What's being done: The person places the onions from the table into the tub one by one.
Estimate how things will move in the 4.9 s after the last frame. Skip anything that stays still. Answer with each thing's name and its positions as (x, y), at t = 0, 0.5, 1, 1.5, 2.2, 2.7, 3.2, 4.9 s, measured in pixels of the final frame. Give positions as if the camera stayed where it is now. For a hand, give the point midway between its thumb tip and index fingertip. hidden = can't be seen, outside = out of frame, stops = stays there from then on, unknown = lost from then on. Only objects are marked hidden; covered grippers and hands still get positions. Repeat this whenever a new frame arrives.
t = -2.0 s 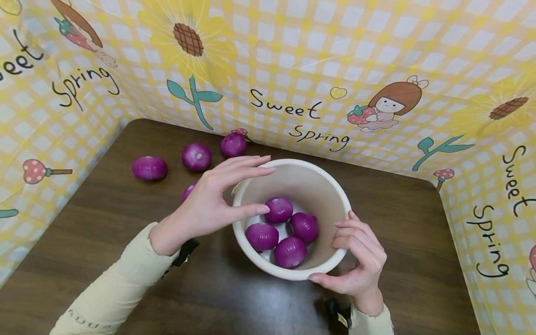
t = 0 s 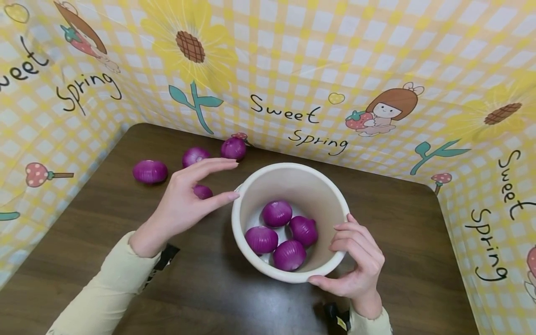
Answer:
left hand: (228, 183) (219, 183) (211, 183) (205, 182) (198, 185) (197, 191) stops

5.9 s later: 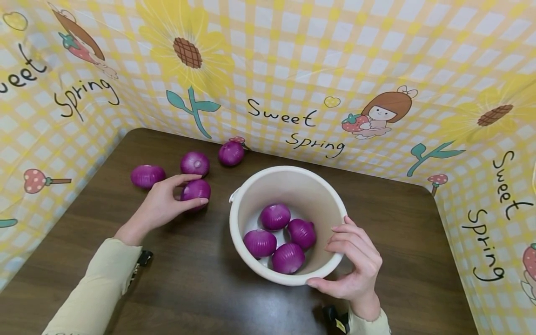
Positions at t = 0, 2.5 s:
purple onion: (196, 194) (203, 175)
left hand: (197, 188) (202, 174)

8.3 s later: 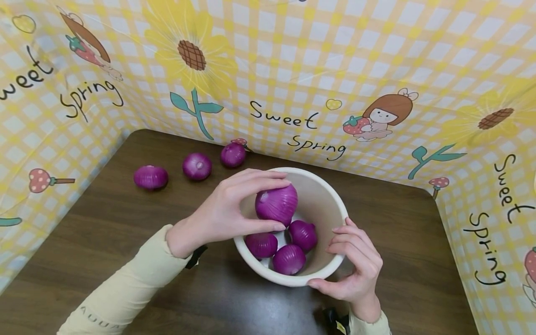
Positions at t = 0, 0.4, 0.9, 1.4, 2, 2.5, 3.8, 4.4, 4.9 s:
purple onion: (276, 203) (280, 207) (286, 214) (288, 221) (278, 235) stops
left hand: (276, 207) (280, 212) (286, 218) (289, 222) (281, 213) (276, 209) (252, 188) (237, 177) (230, 171)

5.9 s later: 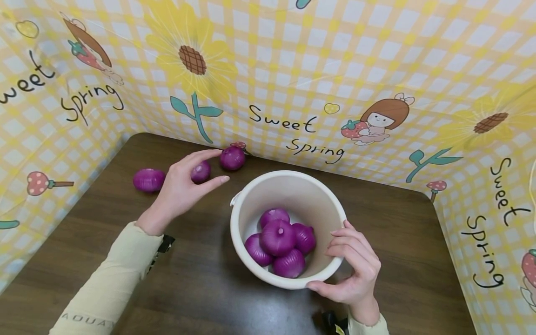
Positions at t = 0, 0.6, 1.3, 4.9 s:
left hand: (216, 166) (207, 163) (198, 162) (190, 167)

